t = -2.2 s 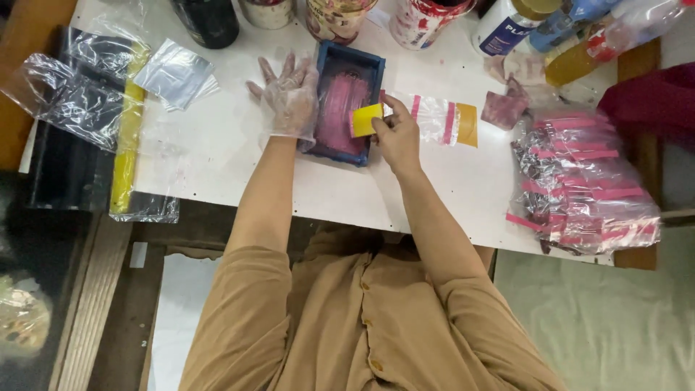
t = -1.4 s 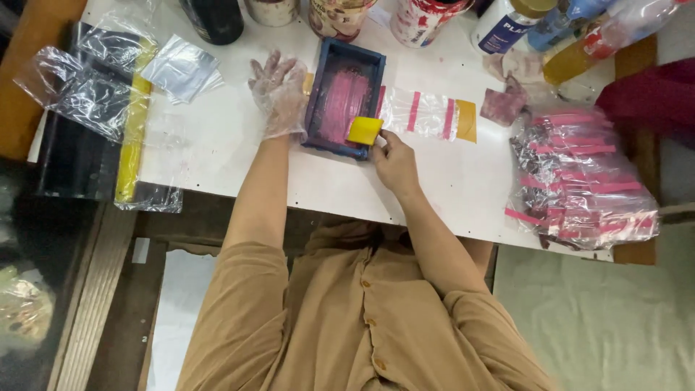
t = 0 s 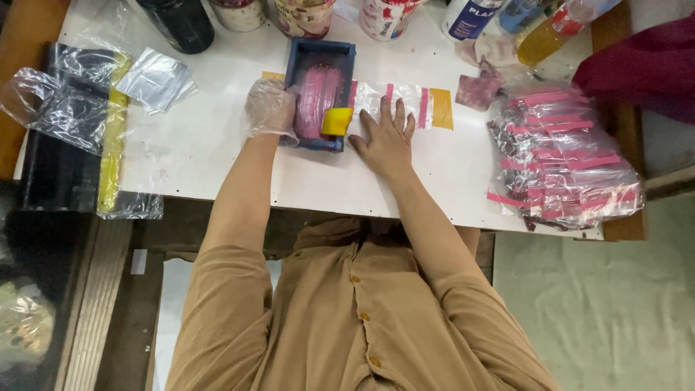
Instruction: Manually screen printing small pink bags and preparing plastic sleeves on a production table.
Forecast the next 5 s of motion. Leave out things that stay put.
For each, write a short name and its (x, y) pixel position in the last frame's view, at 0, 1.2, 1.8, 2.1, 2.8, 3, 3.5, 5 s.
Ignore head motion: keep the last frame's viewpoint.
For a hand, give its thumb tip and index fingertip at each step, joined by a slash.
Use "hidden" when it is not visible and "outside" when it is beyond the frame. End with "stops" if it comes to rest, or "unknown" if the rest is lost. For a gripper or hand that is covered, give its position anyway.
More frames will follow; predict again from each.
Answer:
yellow squeegee: (337, 122) (288, 113) (257, 130) stops
blue screen printing frame: (319, 95) (282, 90) (238, 105) stops
left hand: (287, 78)/(274, 81) (252, 89)/(242, 93) (197, 97)/(178, 95) (193, 89)/(177, 95) (194, 88)/(170, 88) (226, 93)/(207, 72) (293, 75)/(293, 68) (410, 146)/(419, 142)
right hand: (349, 137)/(362, 113) (348, 136)/(360, 113) (351, 135)/(364, 114) (350, 136)/(363, 116) (358, 130)/(368, 111) (384, 115)/(390, 104) (429, 87)/(433, 80) (447, 82)/(455, 75)

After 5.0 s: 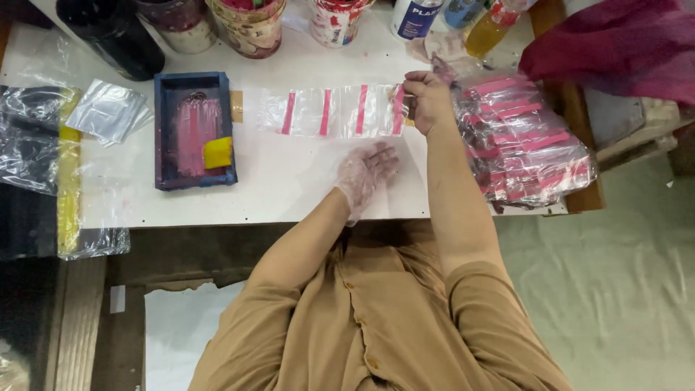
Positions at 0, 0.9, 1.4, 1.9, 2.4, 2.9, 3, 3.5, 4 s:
clear plastic strip with pink stripes: (331, 112) (509, 115) (517, 127) (516, 125) (526, 136) hidden hidden hidden hidden
ink-stained whitish rag: (440, 51) (440, 51) (440, 51) (440, 51) (440, 51) (440, 51) (440, 51) (438, 41) (360, 68)
left hand: (376, 149)/(385, 143) (424, 40)/(444, 42) (444, 123)/(469, 87) (408, 58)/(422, 62) (359, 78)/(387, 76) (340, 91)/(350, 87) (349, 89)/(356, 87) (359, 80)/(362, 80) (354, 69)/(358, 76)
right hand: (403, 83)/(410, 75) (564, 135)/(563, 132) (584, 162)/(584, 158) (581, 147)/(583, 138) (509, 120)/(490, 104) (405, 91)/(411, 79) (411, 73)/(416, 64) (423, 45)/(420, 50) (351, 108)/(345, 100)

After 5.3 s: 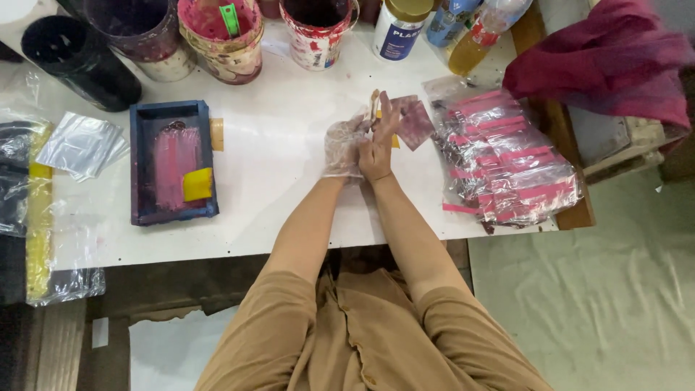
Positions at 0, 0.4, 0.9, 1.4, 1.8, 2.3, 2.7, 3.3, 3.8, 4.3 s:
ink-stained whitish rag: (372, 109) (358, 102) (352, 94) (355, 105) (352, 100) (348, 113) (379, 124) (371, 118) (365, 125) (365, 133)
left hand: (374, 127)/(372, 113) (353, 110)/(359, 111) (348, 106)/(354, 114) (360, 110)/(365, 119) (356, 113)/(358, 114) (359, 110)/(357, 120) (333, 106)/(357, 111) (345, 108)/(354, 114) (355, 110)/(362, 112) (358, 110)/(359, 111)
right hand: (363, 140)/(394, 97) (340, 150)/(354, 109) (375, 128)/(363, 109) (351, 139)/(362, 101) (355, 129)/(354, 106) (349, 128)/(351, 108) (394, 115)/(389, 112) (389, 114)/(383, 118) (376, 118)/(377, 131) (386, 129)/(378, 130)

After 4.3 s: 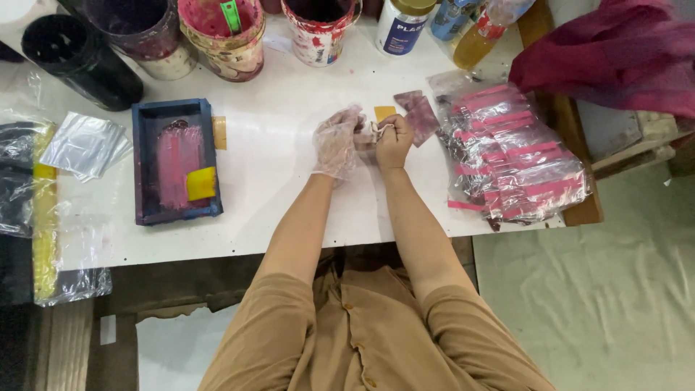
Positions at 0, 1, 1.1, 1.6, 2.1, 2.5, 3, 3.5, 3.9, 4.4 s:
ink-stained whitish rag: (367, 131) (363, 116) (364, 121) (364, 112) (367, 118) (359, 143) (352, 139) (348, 112) stops
left hand: (360, 107)/(361, 108) (352, 111)/(357, 115) (360, 113)/(362, 113) (361, 126)/(357, 109) (367, 119)/(369, 116) (355, 115)/(355, 124) (358, 123)/(356, 125) (348, 109)/(347, 103) (358, 122)/(360, 103) (355, 106)/(353, 109)
right hand: (389, 126)/(380, 127) (376, 112)/(379, 115) (372, 116)/(375, 119) (367, 120)/(379, 131) (369, 125)/(374, 134) (356, 133)/(373, 138) (355, 132)/(369, 137) (415, 106)/(377, 100) (361, 121)/(358, 107) (357, 127)/(344, 116)

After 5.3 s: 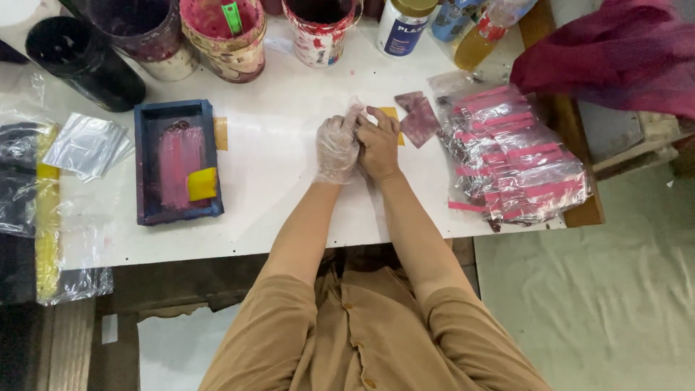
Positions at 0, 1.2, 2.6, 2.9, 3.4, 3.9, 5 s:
ink-stained whitish rag: (355, 112) (356, 120) (348, 105) (344, 101) (344, 103) (367, 100) (332, 101)
left hand: (352, 128)/(358, 105) (361, 129)/(360, 129) (356, 103)/(350, 104) (355, 92)/(357, 93) (346, 93)/(347, 99) (378, 101)/(368, 93) (337, 92)/(341, 104)
right hand: (360, 131)/(361, 144) (361, 134)/(369, 129) (346, 134)/(340, 112) (343, 135)/(338, 109) (342, 140)/(335, 116) (347, 140)/(343, 117) (331, 142)/(332, 141)

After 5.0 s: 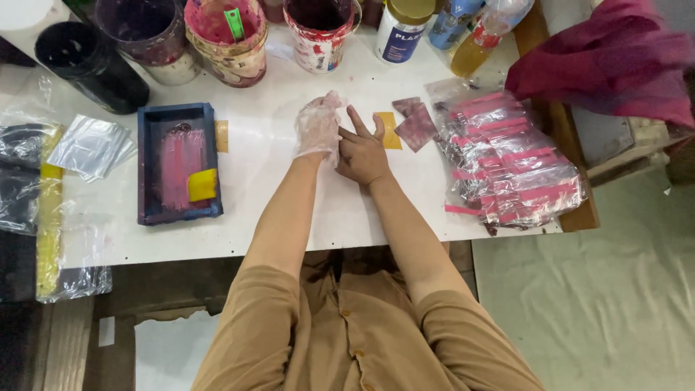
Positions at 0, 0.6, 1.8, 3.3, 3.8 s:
ink-stained whitish rag: (335, 106) (344, 113) (323, 145) (320, 154) (321, 157)
left hand: (340, 98)/(343, 110) (352, 104)/(352, 112) (347, 102)/(344, 111) (341, 108)/(341, 106) (342, 113)/(345, 112)

